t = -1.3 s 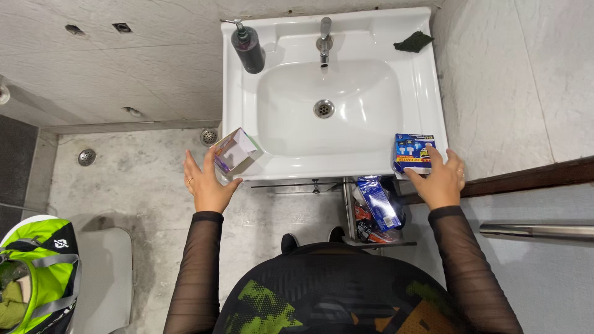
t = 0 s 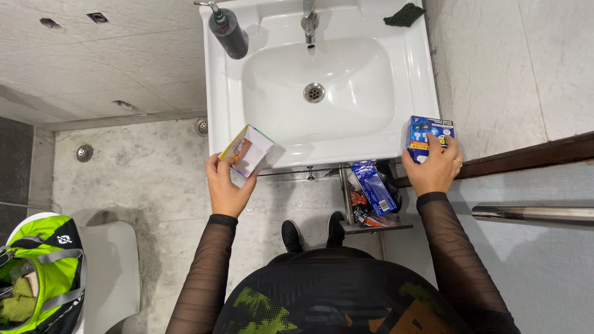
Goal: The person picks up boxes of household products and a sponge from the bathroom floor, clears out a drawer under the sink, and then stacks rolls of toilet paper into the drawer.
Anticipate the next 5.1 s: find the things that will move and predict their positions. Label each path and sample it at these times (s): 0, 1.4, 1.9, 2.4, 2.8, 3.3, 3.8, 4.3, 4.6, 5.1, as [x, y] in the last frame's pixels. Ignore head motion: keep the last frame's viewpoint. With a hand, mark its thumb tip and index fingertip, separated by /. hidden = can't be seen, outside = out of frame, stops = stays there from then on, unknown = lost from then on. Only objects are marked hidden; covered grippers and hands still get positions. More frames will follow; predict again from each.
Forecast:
pink and green Odonil box: [247, 151] [317, 180] [319, 195] [289, 231] [304, 255] [318, 283] [330, 266] [334, 258] [339, 253] [319, 210]
blue All Out box: [431, 138] [427, 170] [428, 207] [393, 268] [407, 268] [407, 266] [369, 285] [340, 294] [340, 293] [326, 246]
left hand: [253, 174]/[234, 161] [310, 201]/[305, 173] [303, 211]/[310, 176] [274, 242]/[278, 212] [288, 267]/[290, 233] [305, 301]/[302, 265] [326, 293]/[305, 242] [327, 286]/[315, 232] [327, 286]/[313, 230] [314, 238]/[303, 203]
right hand: [407, 153]/[428, 137] [410, 190]/[428, 170] [409, 224]/[429, 203] [374, 284]/[395, 267] [389, 283]/[409, 265] [394, 285]/[411, 263] [362, 304]/[386, 271] [329, 297]/[366, 269] [327, 294]/[367, 272] [357, 254]/[372, 236]

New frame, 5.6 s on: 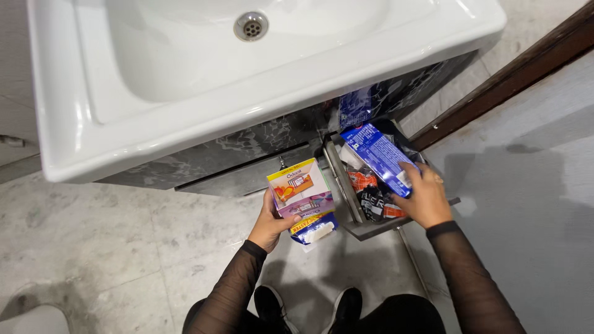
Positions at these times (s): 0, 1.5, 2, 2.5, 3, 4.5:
pink and green Odonil box: [301, 189] [277, 234] [269, 259] [266, 251] [271, 244] [296, 242]
blue All Out box: [314, 228] [296, 277] [289, 305] [293, 317] [293, 310] [328, 248]
blue and white Pepsodent box: [381, 159] [394, 246] [297, 223] [307, 227] [308, 236] [272, 229]
left hand: [300, 219]/[283, 182] [276, 267]/[258, 225] [247, 289]/[276, 247] [270, 295]/[287, 244] [282, 277]/[287, 255] [293, 255]/[281, 235]
right hand: [396, 199]/[405, 163] [388, 287]/[404, 253] [327, 276]/[331, 278] [326, 278]/[330, 288] [308, 307]/[301, 300] [331, 250]/[343, 244]

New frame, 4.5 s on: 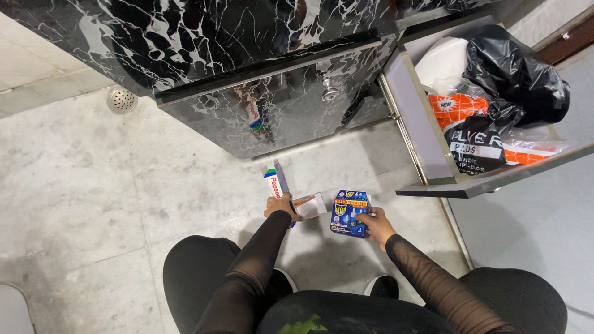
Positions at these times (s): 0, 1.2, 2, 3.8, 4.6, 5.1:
blue All Out box: [350, 213] [353, 218] [348, 221] hidden [309, 217] [322, 178]
blue and white Pepsodent box: [278, 190] [333, 195] [277, 171] hidden [265, 192] [265, 192]
left hand: [304, 222]/[288, 198] [320, 214]/[349, 207] [285, 184]/[288, 167] [274, 186]/[268, 179] [300, 191]/[295, 195] [208, 250]/[203, 235]
right hand: [356, 215]/[368, 210] [348, 221]/[362, 209] [362, 204]/[361, 202] [270, 157]/[270, 153] [318, 211]/[326, 196] [333, 172]/[344, 166]

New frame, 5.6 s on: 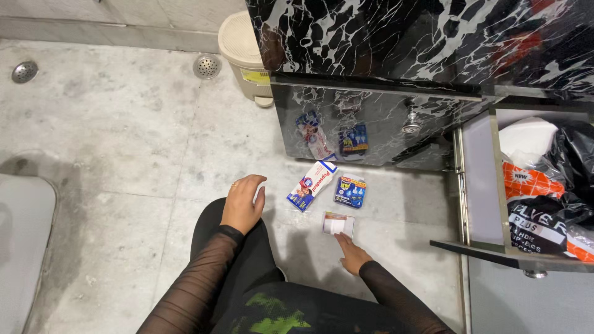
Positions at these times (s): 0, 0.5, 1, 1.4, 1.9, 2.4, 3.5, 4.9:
pink and green Odonil box: [338, 225] [333, 235] [348, 227] [356, 191] [351, 194] stops
orange packet of black garbage bags: [552, 195] [552, 195] [552, 195] [552, 195] [552, 195] [552, 195] outside [135, 232]
left hand: [262, 188]/[263, 178] [315, 237]/[305, 200] [339, 222]/[328, 199] [331, 226]/[318, 207] [342, 222]/[335, 206] [345, 232]/[343, 215] [344, 222]/[343, 206] [113, 294]/[171, 264]
right hand: [340, 258]/[337, 233] [341, 241]/[348, 234] [362, 234]/[362, 222] [360, 194]/[373, 195] [424, 256]/[419, 238] [592, 198]/outside outside [258, 298]/[241, 228]

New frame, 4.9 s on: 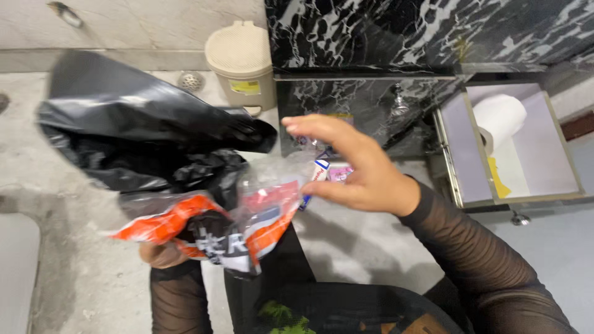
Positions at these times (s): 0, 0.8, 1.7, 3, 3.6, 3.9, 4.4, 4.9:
orange packet of black garbage bags: [181, 176] [160, 213] [189, 207] [195, 210] stops
white toilet paper roll: [497, 122] [497, 122] [483, 103] [329, 180] [249, 155] [241, 153] [208, 149] [218, 178]
flat yellow sponge: [497, 178] [497, 178] [497, 178] [497, 178] [497, 178] [484, 163] [555, 83] [316, 193]
left hand: [158, 238]/[205, 214] [169, 228]/[157, 225] [217, 229]/[182, 210] [309, 202]/[314, 158] [244, 167]/[229, 136] [238, 166]/[218, 135] [206, 163]/[181, 136] [212, 194]/[195, 178]
right hand: [305, 193]/[295, 133] [576, 144]/[580, 145] [476, 130]/[497, 86] [330, 217]/[352, 155] [467, 152]/[465, 132] [470, 167]/[465, 148] [542, 109]/[559, 89] [322, 197]/[319, 177]

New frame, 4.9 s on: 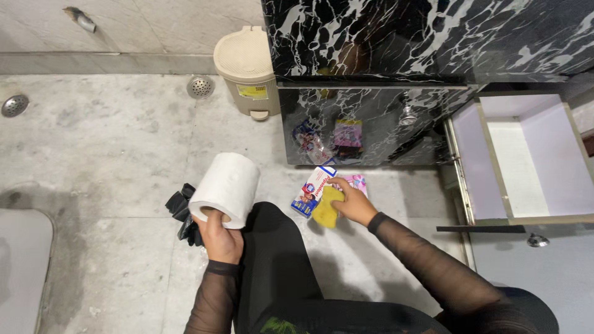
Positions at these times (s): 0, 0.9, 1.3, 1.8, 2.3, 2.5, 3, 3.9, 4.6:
pink and green Odonil box: [355, 184] [355, 184] [355, 184] [355, 184] [355, 184] [355, 184] [346, 184] [236, 193] [236, 193]
white toilet paper roll: [225, 190] [284, 190] [331, 209] [342, 245] [329, 229] [297, 201] [277, 220] [283, 207] [368, 142]
black marbled cabinet door: [362, 125] [362, 125] [362, 125] [362, 125] [362, 125] [362, 125] [362, 125] [362, 125] [378, 154]
left hand: [218, 209]/[201, 192] [263, 207]/[267, 185] [316, 226]/[311, 192] [331, 237]/[336, 218] [320, 228]/[323, 204] [287, 202]/[279, 180] [268, 221]/[259, 197] [275, 209]/[265, 185] [351, 139]/[344, 106]
right hand: [334, 205]/[330, 183] [318, 186]/[314, 173] [351, 217]/[349, 195] [358, 270]/[348, 231] [390, 188]/[394, 177] [381, 159]/[386, 153] [338, 183]/[349, 179] [397, 154]/[414, 139] [396, 126]/[397, 115]

